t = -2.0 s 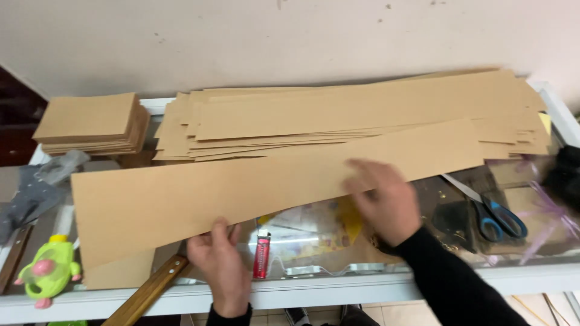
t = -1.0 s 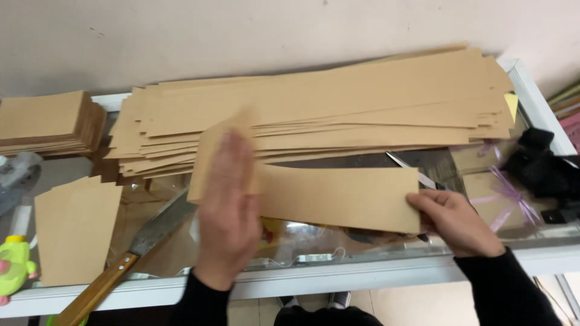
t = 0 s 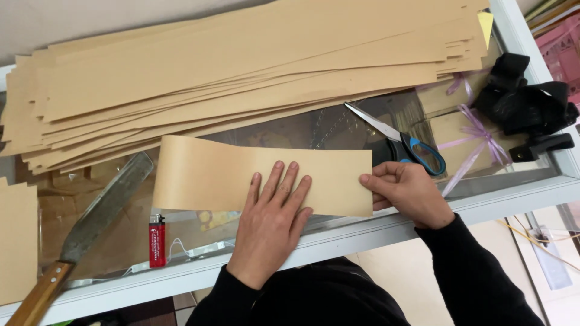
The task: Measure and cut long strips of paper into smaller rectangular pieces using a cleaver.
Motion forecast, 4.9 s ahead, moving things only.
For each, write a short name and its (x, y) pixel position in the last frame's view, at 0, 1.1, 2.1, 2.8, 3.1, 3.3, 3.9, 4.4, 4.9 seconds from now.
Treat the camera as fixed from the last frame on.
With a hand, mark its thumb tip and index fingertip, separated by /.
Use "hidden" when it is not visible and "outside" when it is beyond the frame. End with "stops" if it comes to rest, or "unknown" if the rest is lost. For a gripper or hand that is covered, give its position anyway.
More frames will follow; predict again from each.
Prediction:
brown paper strip: (265, 178) (262, 178) (263, 178) (309, 182) (317, 187) (321, 189) (282, 203) (282, 201) (289, 198)
red lighter: (158, 241) (158, 241) (158, 241) (158, 241) (158, 241) (158, 241) (158, 241) (163, 225) (182, 196)
left hand: (311, 210)/(306, 177) (311, 208)/(306, 177) (312, 209)/(307, 179) (232, 222)/(219, 187) (215, 237)/(207, 202) (220, 245)/(206, 206) (197, 252)/(186, 210) (156, 240)/(151, 229) (173, 206)/(170, 197)
right hand: (365, 180)/(367, 185) (366, 177)/(365, 184) (368, 179)/(366, 185) (408, 164)/(405, 170) (417, 167)/(416, 176) (425, 167)/(429, 176) (208, 227)/(204, 198) (200, 240)/(198, 206) (198, 242)/(194, 207)

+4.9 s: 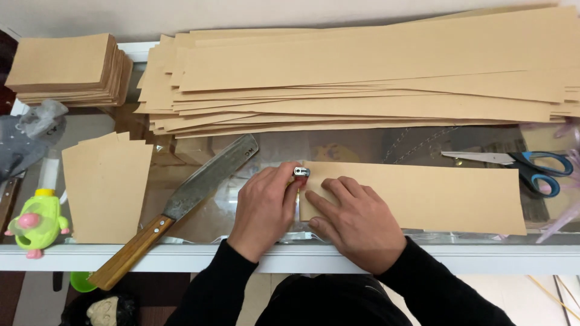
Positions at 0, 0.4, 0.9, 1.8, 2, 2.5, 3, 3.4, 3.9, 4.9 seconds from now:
brown paper strip: (410, 197) (408, 198) (406, 199) (413, 202) (414, 199) (393, 233) (345, 252) (336, 216) (369, 208) (374, 207)
red lighter: (300, 177) (295, 147) (297, 194) (259, 215) (259, 217) stops
cleaver with wooden handle: (179, 206) (179, 206) (179, 206) (179, 206) (179, 206) (179, 206) (179, 206) (194, 207) (199, 215) (215, 230)
left hand: (298, 183)/(298, 174) (294, 154)/(290, 151) (295, 202)/(299, 190) (262, 216)/(244, 182) (287, 204)/(269, 177) (314, 219)/(312, 210) (254, 229)/(259, 227) (194, 227)/(167, 203) (188, 244)/(170, 216) (213, 258)/(190, 232)
right hand: (310, 222)/(308, 190) (309, 222)/(309, 191) (315, 214)/(311, 192) (354, 200)/(365, 162) (368, 188)/(371, 170) (377, 214)/(376, 184) (331, 243)/(338, 247) (345, 220)/(341, 225) (379, 203)/(373, 210) (383, 198)/(376, 204)

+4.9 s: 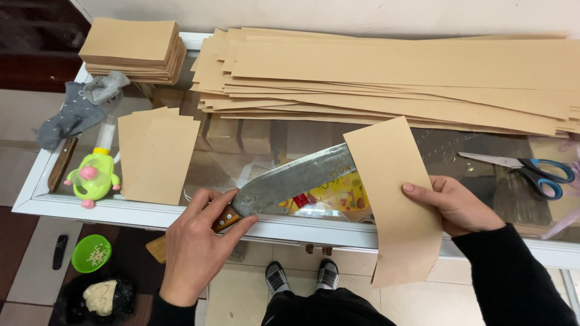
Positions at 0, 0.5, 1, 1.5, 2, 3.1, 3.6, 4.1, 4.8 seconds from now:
brown paper strip: (399, 199) (369, 206) (377, 208) (390, 205) (381, 207) (394, 216) (378, 220) (405, 225) (403, 198)
cleaver with wooden handle: (251, 201) (304, 185) (300, 182) (273, 190) (276, 187) (259, 196) (301, 188) (259, 190) (234, 175)
left hand: (254, 220)/(235, 194) (304, 204)/(286, 178) (298, 200)/(282, 174) (274, 206)/(258, 180) (275, 204)/(260, 177) (263, 211)/(247, 183) (293, 207)/(284, 177) (260, 207)/(243, 181) (239, 188)/(216, 172)
right hand: (410, 190)/(400, 198) (380, 205)/(375, 211) (384, 202)/(379, 209) (391, 194)/(386, 202) (383, 199)/(378, 205) (393, 208)/(394, 216) (382, 217)/(385, 223) (393, 207)/(397, 216) (386, 181)/(385, 171)

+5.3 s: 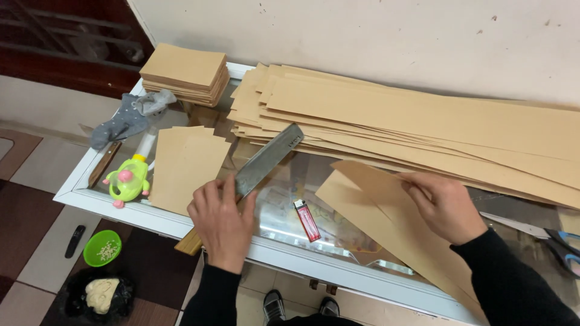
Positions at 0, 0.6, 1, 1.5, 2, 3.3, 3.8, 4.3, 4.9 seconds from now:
brown paper strip: (412, 208) (363, 204) (369, 215) (391, 223) (393, 224) (390, 223) (388, 226) (389, 228) (391, 223)
red lighter: (306, 220) (306, 220) (306, 220) (306, 220) (306, 220) (306, 220) (306, 220) (306, 220) (280, 196)
left hand: (258, 192)/(236, 175) (304, 187)/(309, 186) (328, 197)/(325, 165) (409, 255)/(411, 223) (396, 239)/(393, 207) (362, 220)/(366, 189) (360, 225)/(363, 195) (360, 222)/(359, 195) (289, 205)/(269, 174)
right hand: (409, 190)/(399, 177) (427, 234)/(423, 231) (438, 243)/(432, 254) (443, 239)/(433, 246) (434, 243)/(433, 250) (434, 243)/(429, 251) (433, 245)/(433, 256) (364, 223)/(367, 203) (347, 230)/(357, 203)

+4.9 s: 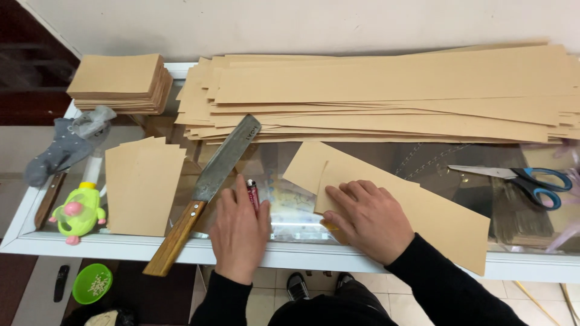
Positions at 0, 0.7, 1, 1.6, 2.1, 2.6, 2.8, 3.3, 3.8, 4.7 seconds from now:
brown paper strip: (367, 199) (370, 195) (369, 196) (373, 199) (370, 197) (371, 203) (358, 208) (352, 231) (362, 204) (390, 201)
red lighter: (253, 196) (327, 165) (331, 145) (324, 200) (283, 219) (277, 221) stops
cleaver with wooden handle: (205, 190) (205, 190) (205, 190) (205, 190) (205, 190) (205, 190) (205, 190) (205, 190) (203, 196) (243, 219)
left hand: (265, 203)/(238, 176) (325, 173)/(325, 166) (328, 152)/(325, 141) (322, 209)/(324, 195) (280, 221)/(274, 189) (295, 215)/(283, 183) (321, 211)/(311, 189) (311, 217)/(313, 218) (210, 216)/(181, 196) (238, 243)/(225, 216)
right hand: (325, 216)/(332, 187) (325, 219)/(331, 188) (325, 218)/(331, 190) (334, 210)/(335, 190) (352, 218)/(371, 164) (369, 192)/(377, 187) (369, 205)/(371, 205) (368, 246)/(364, 244) (373, 207)/(363, 211) (400, 206)/(392, 216)

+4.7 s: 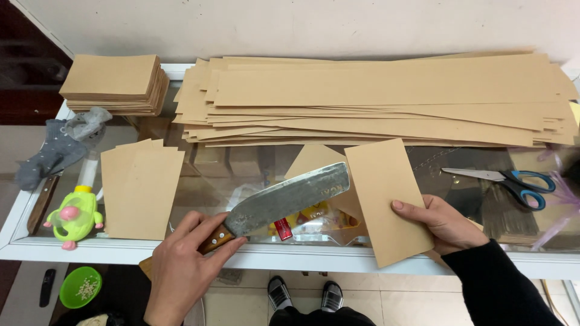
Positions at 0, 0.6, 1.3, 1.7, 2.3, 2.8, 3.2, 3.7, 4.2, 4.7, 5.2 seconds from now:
brown paper strip: (389, 201) (382, 203) (358, 218) (384, 214) (365, 225) (373, 223) (367, 226) (363, 233) (363, 240) (332, 198) (238, 190)
cleaver with wooden handle: (245, 220) (246, 219) (303, 201) (267, 214) (300, 214) (285, 216) (284, 212) (293, 212) (260, 213) (231, 181) (237, 169)
left hand: (241, 244)/(228, 216) (244, 244)/(229, 216) (298, 224)/(285, 197) (263, 235)/(250, 208) (292, 234)/(278, 207) (281, 237)/(266, 210) (278, 234)/(265, 205) (286, 234)/(273, 205) (253, 232)/(241, 202) (229, 210)/(214, 186) (209, 213)/(177, 176)
right hand: (399, 205)/(391, 215) (392, 209)/(384, 210) (368, 228)/(366, 231) (392, 223)/(389, 227) (376, 233)/(373, 236) (384, 233)/(378, 233) (378, 236)/(374, 235) (376, 240)/(373, 241) (373, 246)/(378, 249) (345, 205)/(340, 224) (270, 207)/(265, 216)

